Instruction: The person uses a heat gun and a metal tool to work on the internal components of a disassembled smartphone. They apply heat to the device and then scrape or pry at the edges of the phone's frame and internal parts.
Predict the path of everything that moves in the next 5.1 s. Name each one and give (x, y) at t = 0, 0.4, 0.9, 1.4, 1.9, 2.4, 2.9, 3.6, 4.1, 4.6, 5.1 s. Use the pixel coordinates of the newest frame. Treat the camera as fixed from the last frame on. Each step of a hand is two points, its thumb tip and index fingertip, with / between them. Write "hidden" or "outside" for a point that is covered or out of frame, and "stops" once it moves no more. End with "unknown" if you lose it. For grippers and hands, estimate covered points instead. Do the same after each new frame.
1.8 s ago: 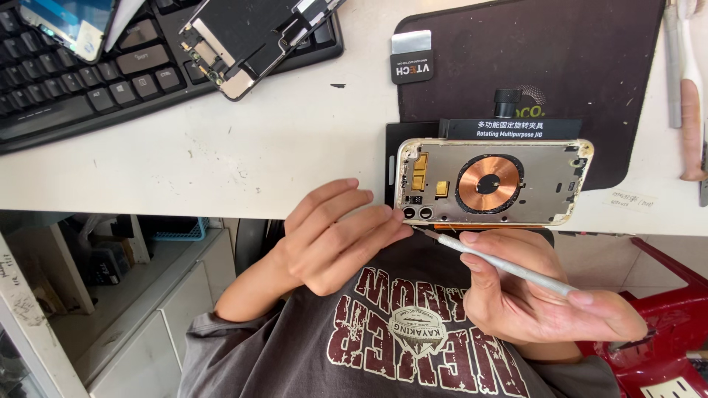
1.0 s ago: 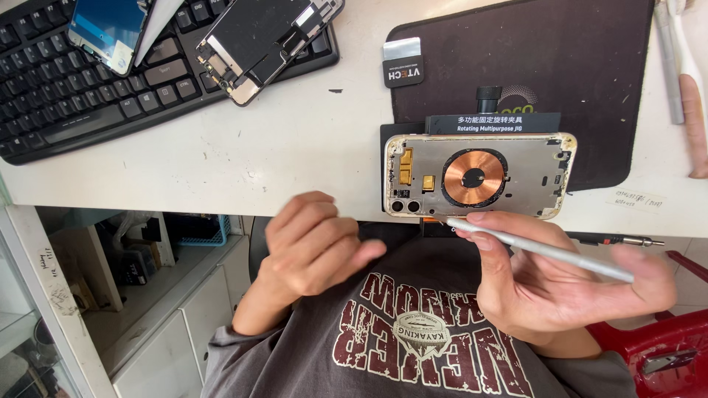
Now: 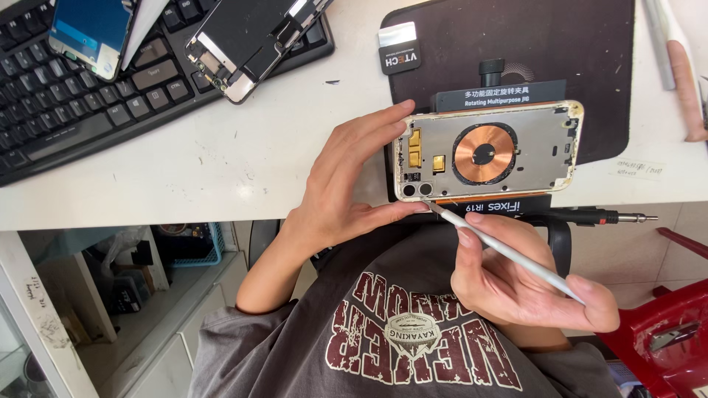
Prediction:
silver craft knife: (507, 251) (491, 252) (491, 250) (522, 239) (523, 234) (517, 227) (517, 219) (524, 212) (517, 217) (513, 228) (529, 236)
left hand: (427, 211)/(401, 123) (427, 206)/(398, 124) (425, 207)/(395, 122) (426, 206)/(395, 121) (429, 204)/(397, 121) (430, 202)/(396, 121) (430, 202)/(394, 118) (430, 201)/(390, 119) (431, 202)/(391, 121) (431, 201)/(392, 121) (392, 206)/(394, 195)
right hand: (461, 224)/(550, 247) (458, 234)/(530, 262) (452, 224)/(533, 267) (484, 212)/(584, 238) (472, 215)/(566, 218) (454, 226)/(516, 197) (457, 215)/(552, 197) (465, 202)/(564, 189) (454, 224)/(531, 183) (480, 202)/(476, 164) (474, 247)/(508, 204)

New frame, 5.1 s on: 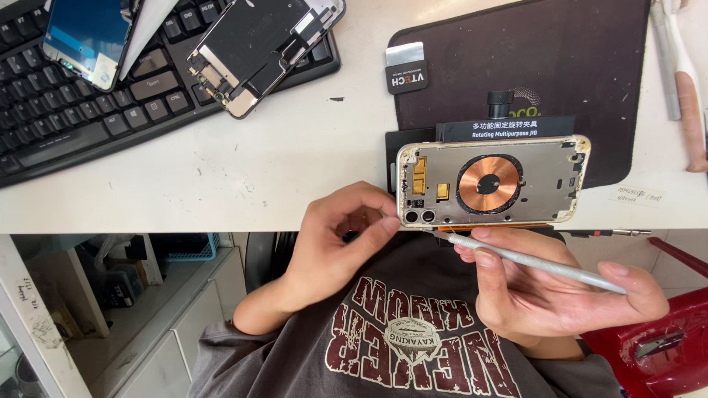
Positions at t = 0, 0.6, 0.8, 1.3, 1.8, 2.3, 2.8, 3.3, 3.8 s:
silver craft knife: (530, 261) (504, 265) (497, 269) (477, 298) (469, 301) (561, 287) (483, 100) (502, 96) (474, 86)
left hand: (394, 228)/(396, 216) (387, 208)/(405, 212) (390, 209)/(410, 215) (395, 211)/(408, 218) (394, 210)/(405, 215) (390, 215)/(400, 209) (426, 235)/(385, 177) (409, 227)/(397, 200) (410, 242)/(375, 153)
right hand: (474, 267)/(510, 230) (553, 268)/(474, 272) (522, 278)/(453, 260) (448, 276)/(483, 255) (445, 266)/(486, 273) (502, 284)/(498, 264) (451, 152)/(523, 7) (462, 139)/outside (442, 136)/outside

